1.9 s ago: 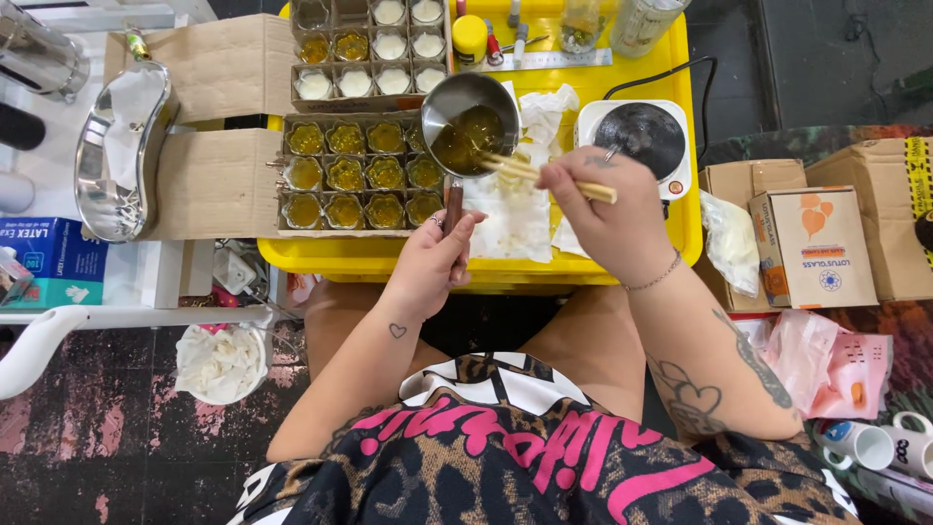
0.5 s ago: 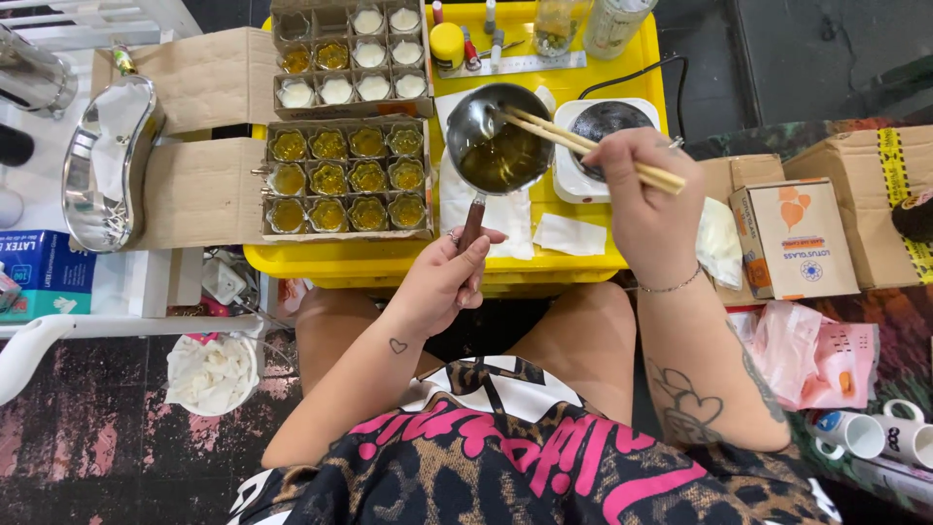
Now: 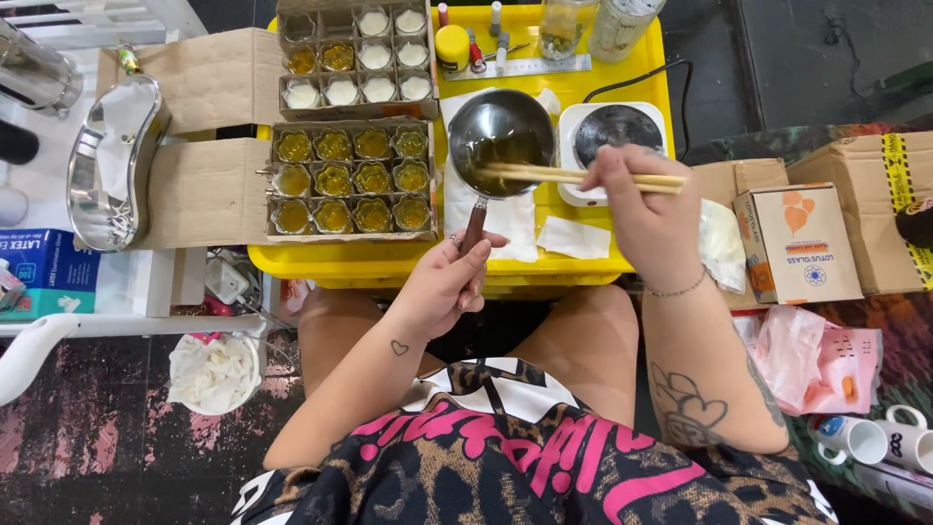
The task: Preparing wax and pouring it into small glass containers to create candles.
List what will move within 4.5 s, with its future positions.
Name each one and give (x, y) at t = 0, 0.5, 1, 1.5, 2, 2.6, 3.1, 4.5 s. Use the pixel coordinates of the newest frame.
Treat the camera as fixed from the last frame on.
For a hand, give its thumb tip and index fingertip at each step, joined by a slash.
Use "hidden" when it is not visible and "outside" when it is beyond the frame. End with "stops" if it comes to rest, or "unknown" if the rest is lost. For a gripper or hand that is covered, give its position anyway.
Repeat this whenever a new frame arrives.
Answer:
small steel saucepan with wooden handle: (500, 144) (494, 156) (493, 157) (491, 158) (495, 155) (497, 154) (503, 155) (525, 175)
pair of wooden chopsticks: (580, 176) (601, 181) (575, 186) (569, 198) (566, 183) (578, 186) (595, 194) (618, 184)
left hand: (483, 247)/(502, 245) (480, 255)/(491, 252) (485, 254)/(492, 252) (482, 255)/(490, 252) (483, 255)/(492, 252) (483, 255)/(492, 252) (481, 255)/(498, 255) (516, 279)/(535, 277)
right hand: (606, 157)/(591, 185) (627, 166)/(611, 189) (594, 184)/(585, 200) (587, 198)/(577, 211) (586, 195)/(578, 201) (601, 190)/(590, 201) (623, 188)/(607, 208) (617, 163)/(623, 190)

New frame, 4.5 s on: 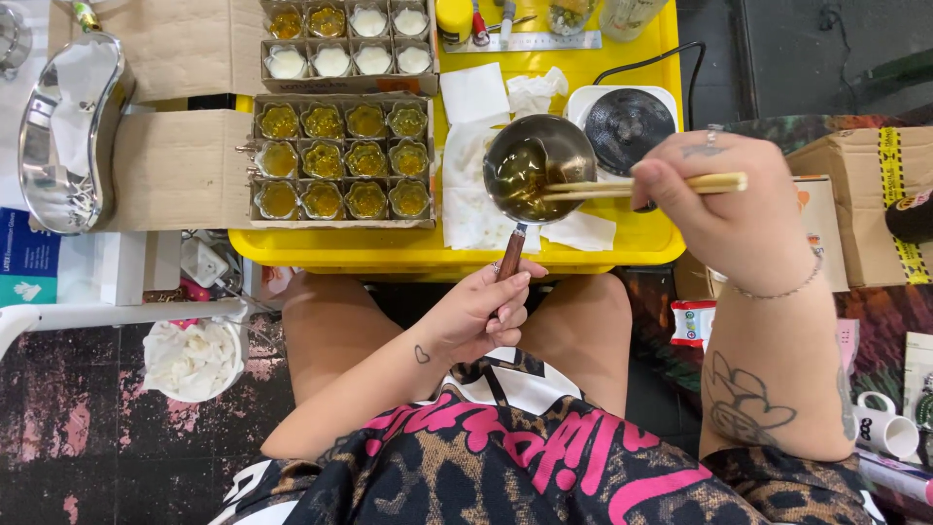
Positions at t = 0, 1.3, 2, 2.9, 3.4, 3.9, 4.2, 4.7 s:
small steel saucepan with wooden handle: (538, 171) (662, 104) (673, 104) (665, 101) stops
pair of wooden chopsticks: (643, 187) (785, 148) (779, 147) (699, 160) (535, 143) (531, 136) (535, 139) (548, 126)
left hand: (519, 277)/(539, 276) (618, 186)/(630, 191) (637, 160)/(660, 178) (492, 213)/(475, 178) (495, 196)/(481, 137) (495, 185)/(490, 141) stops
right hand: (643, 164)/(646, 193) (841, 134)/(790, 147) (835, 130)/(786, 147) (734, 129)/(707, 165) (526, 112)/(545, 138) (517, 107)/(540, 132) (524, 102)/(548, 131) (539, 84)/(551, 118)

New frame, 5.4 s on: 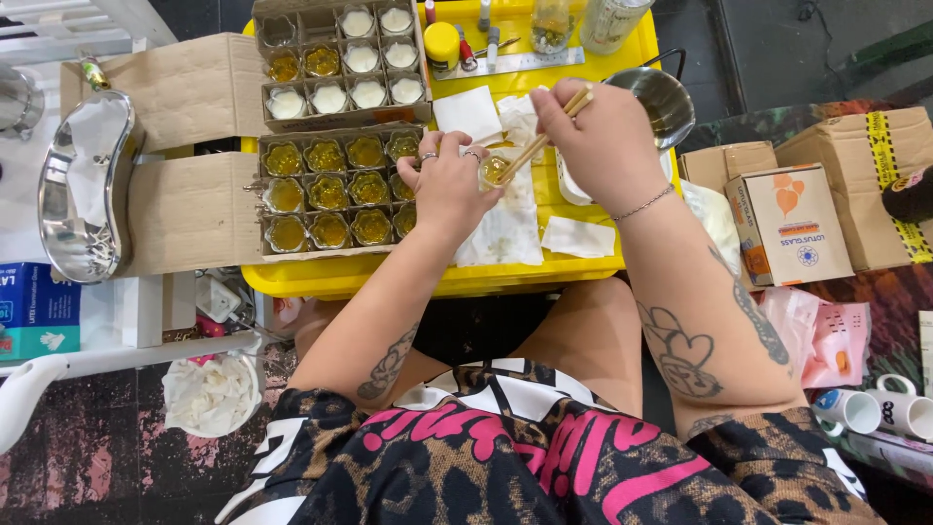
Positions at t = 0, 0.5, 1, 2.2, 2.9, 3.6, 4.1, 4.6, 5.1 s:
left hand: (498, 199)/(485, 161) (498, 194)/(485, 158) (506, 191)/(484, 157) (499, 193)/(482, 158) (493, 171)/(478, 159) (502, 198)/(485, 158) stops
right hand: (534, 94)/(548, 126) (543, 92)/(555, 126) (552, 93)/(558, 123) (534, 98)/(550, 124) (555, 97)/(563, 120) (523, 134)/(546, 154) (529, 126)/(549, 146) stops

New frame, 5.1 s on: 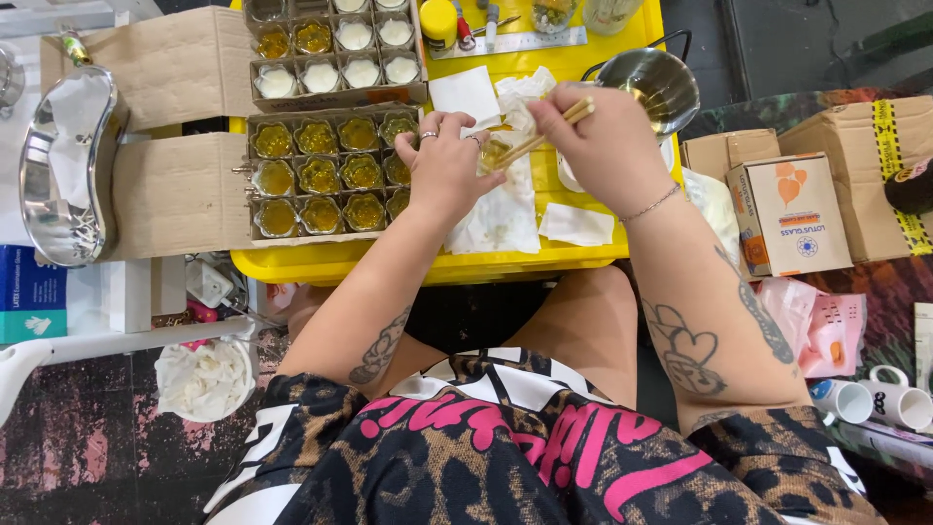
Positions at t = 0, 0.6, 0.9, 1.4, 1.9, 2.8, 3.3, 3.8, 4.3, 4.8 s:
pair of wooden chopsticks: (541, 137) (535, 139) (536, 138) (543, 138) (558, 148) (530, 154) (526, 152) (525, 159) (541, 150) (561, 173)
small faceted glass of yellow wax: (494, 153) (493, 153) (495, 154) (493, 158) (489, 161) (495, 165) (495, 167) (497, 167) (494, 168) (491, 172)
left hand: (500, 184)/(486, 141) (499, 183)/(487, 141) (500, 181)/(485, 145) (500, 182)/(472, 149) (497, 185)/(479, 151) (499, 192)/(484, 156) stops
right hand: (529, 109)/(549, 128) (520, 120)/(537, 128) (519, 122)/(537, 126) (530, 122)/(547, 128) (555, 126)/(565, 139) (508, 154)/(527, 153) (504, 148)/(523, 150) (507, 137)/(528, 146) (529, 133)/(543, 142) (569, 150)/(575, 164)

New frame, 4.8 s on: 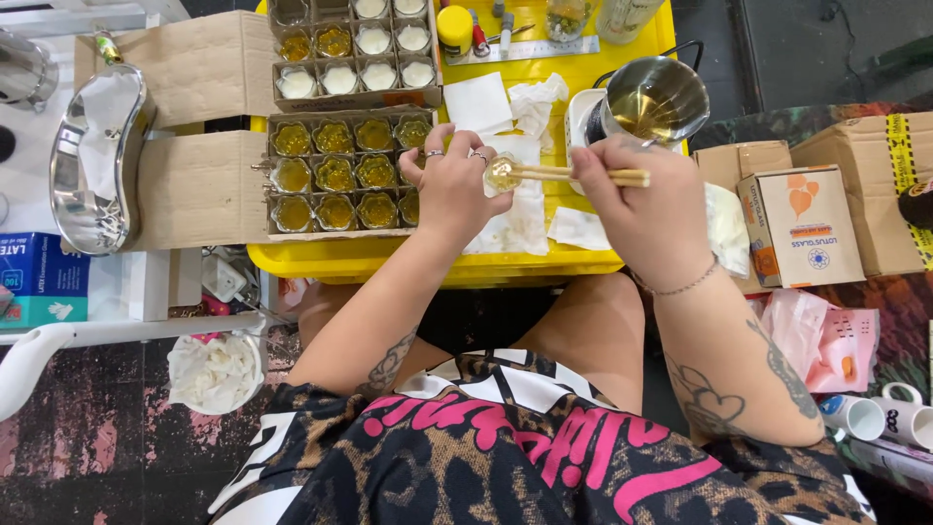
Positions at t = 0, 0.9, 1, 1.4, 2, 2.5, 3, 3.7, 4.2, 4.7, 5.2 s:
pair of wooden chopsticks: (571, 174) (584, 205) (586, 207) (535, 212) (526, 203) (531, 208) (538, 208) (542, 212) (530, 219) (529, 239) (610, 320)
small faceted glass of yellow wax: (503, 174) (487, 178) (483, 173) (431, 124) outside outside (332, 1) (336, 7) (323, 5) stops
left hand: (507, 198)/(493, 163) (492, 203)/(475, 170) (487, 199)/(470, 166) (445, 152)/(416, 112) (344, 3)/outside (350, 16)/outside (350, 22)/(318, 2) (349, 26)/(311, 12) (364, 41)/(383, 30) (455, 217)/(470, 202) (452, 226)/(473, 215)
right hand: (580, 150)/(585, 165) (596, 194)/(598, 206) (607, 199)/(609, 213) (554, 223)/(563, 233) (549, 247)/(552, 244) (551, 256)/(551, 251) (558, 258)/(559, 253) (562, 261)/(561, 254) (540, 269)/(543, 256) (526, 281)/(523, 259) (572, 295)/(576, 281)

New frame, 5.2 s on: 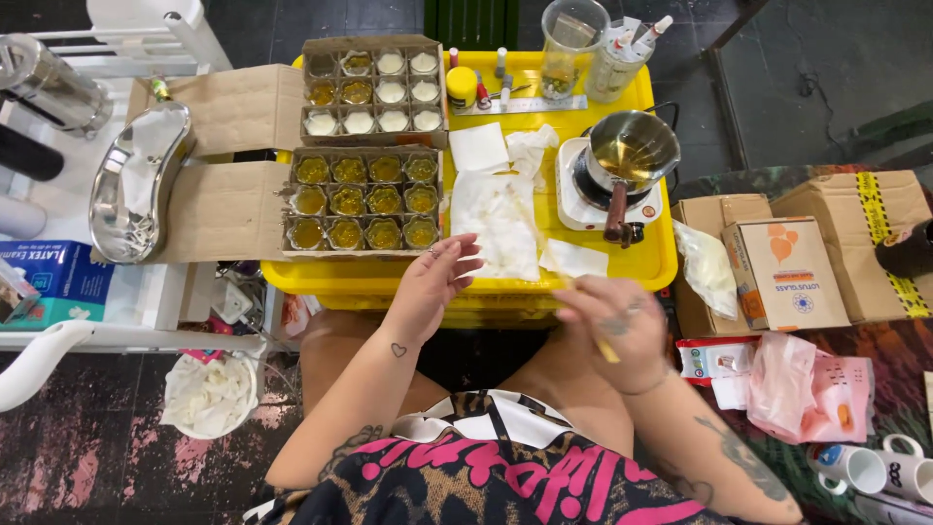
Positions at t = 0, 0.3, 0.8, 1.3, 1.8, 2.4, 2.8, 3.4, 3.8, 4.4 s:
pair of wooden chopsticks: (586, 311) (741, 188) (694, 166) (690, 170) stops
small folded white tissue: (573, 260) (573, 260) (573, 260) (573, 260) (573, 260) (562, 256) (523, 296) (499, 329) (493, 327) (496, 364)
left hand: (454, 248)/(473, 239) (458, 255)/(476, 244) (459, 259)/(474, 244) (468, 267)/(476, 248) (503, 280)/(499, 251) (453, 268)/(482, 262) (411, 276)/(488, 260) (461, 407)/(481, 337) (499, 363)/(421, 266) (485, 373)/(428, 281)
right hand: (560, 306)/(563, 290) (784, 178)/(751, 196) (725, 145)/(702, 155) (712, 162)/(731, 154) (613, 276)/(620, 272) (563, 266)/(577, 261) (525, 292)/(521, 268) (511, 308)/(483, 302) (508, 314)/(490, 283) (500, 333)/(469, 325)

